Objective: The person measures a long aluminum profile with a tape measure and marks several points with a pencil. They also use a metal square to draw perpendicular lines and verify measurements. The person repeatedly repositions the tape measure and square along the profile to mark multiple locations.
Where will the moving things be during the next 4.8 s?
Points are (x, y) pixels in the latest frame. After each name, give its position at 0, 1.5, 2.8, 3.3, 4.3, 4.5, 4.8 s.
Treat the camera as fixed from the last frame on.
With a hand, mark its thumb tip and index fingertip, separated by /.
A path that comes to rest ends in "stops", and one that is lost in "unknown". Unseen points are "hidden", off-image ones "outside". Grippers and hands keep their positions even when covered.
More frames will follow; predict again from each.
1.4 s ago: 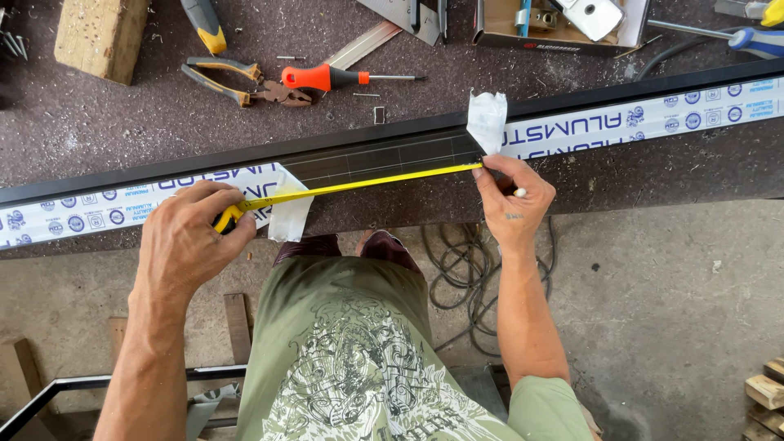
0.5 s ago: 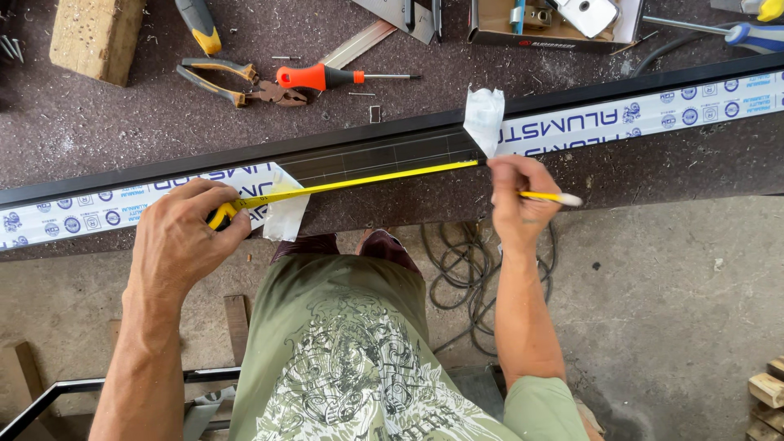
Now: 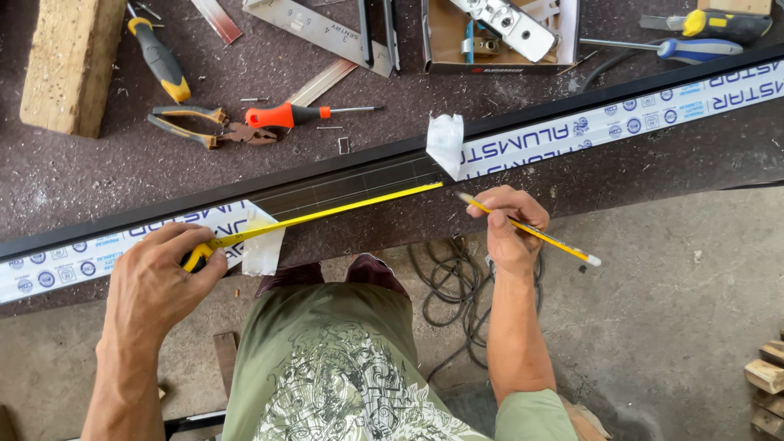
yellow tape measure: (198, 256) (203, 256) (205, 255) (207, 255) (199, 255) (189, 250) (184, 249)
yellow pencil: (530, 230) (477, 227) (465, 240) (458, 234) (478, 234) (475, 252) (418, 256)
left hand: (220, 254)/(210, 237) (223, 253)/(212, 236) (224, 251)/(213, 236) (226, 251)/(213, 236) (219, 250)/(209, 234) (209, 246)/(199, 230) (206, 245)/(194, 228)
right hand: (494, 214)/(490, 206) (423, 209)/(428, 201) (414, 220)/(417, 213) (406, 214)/(410, 205) (433, 210)/(431, 204) (462, 226)/(444, 208) (394, 228)/(407, 218)

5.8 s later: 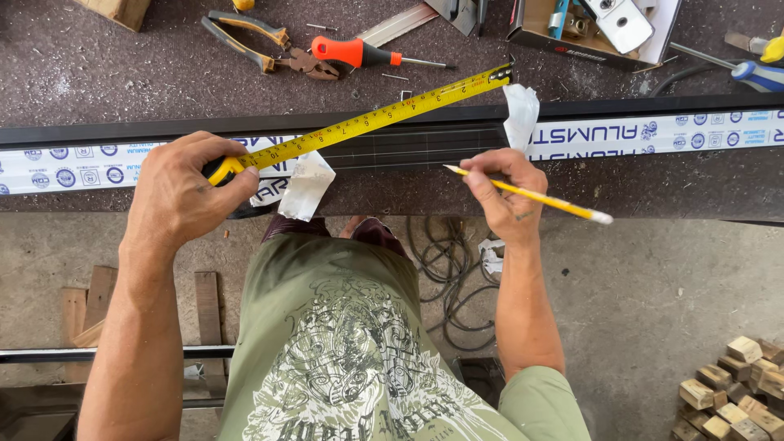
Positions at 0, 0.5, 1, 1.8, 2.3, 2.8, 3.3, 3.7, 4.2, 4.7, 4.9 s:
yellow tape measure: (224, 172) (225, 173) (213, 175) (146, 77) (125, 63) stops
yellow pencil: (529, 194) (520, 198) (559, 209) (520, 202) (506, 174) (521, 172) (510, 148) (534, 172) (587, 175) (622, 183) (638, 189)
metal try square: (456, 12) (456, 12) (456, 12) (456, 12) outside outside (352, 84) (373, 141) (409, 136) (373, 128) (377, 126)
black aluminum profile frame with white printed film: (407, 140) (407, 140) (407, 140) (407, 140) (407, 140) (407, 140) (407, 140) (407, 140) (407, 140) (449, 138) (446, 132)
left hand: (249, 174)/(239, 153) (250, 173)/(240, 151) (224, 162)/(224, 147) (182, 70)/outside outside outside (332, 181)/(320, 143) (368, 238)/(360, 193) (402, 247)/(385, 205) (408, 240)/(384, 208) (406, 232)/(384, 207)
right hand: (471, 174)/(477, 163) (465, 176)/(468, 170) (525, 187)/(521, 177) (497, 174)/(487, 178) (467, 149)/(476, 144) (475, 146)/(477, 139) (498, 101)/(473, 104) (502, 145)/(492, 144) (540, 152)/(541, 137) (584, 163)/(579, 144) (593, 172)/(574, 152)

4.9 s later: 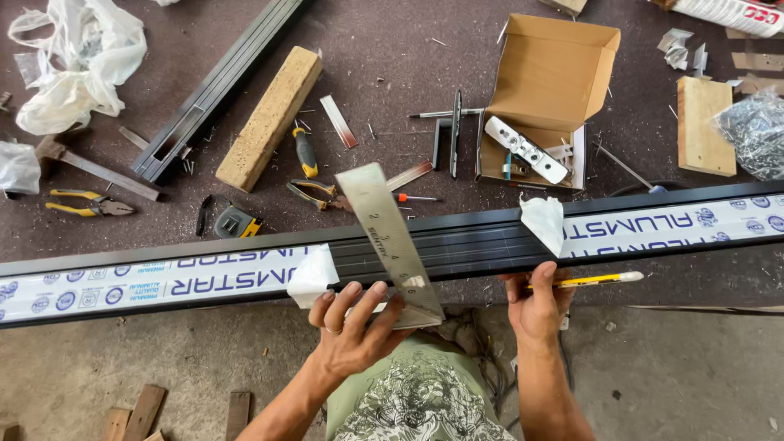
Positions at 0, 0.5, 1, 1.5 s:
yellow pencil: (586, 281) (583, 284) (587, 272) (567, 263)
metal try square: (394, 249) (418, 272) (446, 226) (409, 215)
black aluminum profile frame with white printed film: (435, 247) (422, 248) (414, 229) (399, 218)
left hand: (417, 322)/(398, 301) (409, 293)/(410, 286) (415, 282)/(435, 267) (399, 265)/(421, 250)
right hand: (549, 270)/(535, 258) (541, 270)/(525, 266) (541, 256)/(531, 247) (518, 249)/(508, 242)

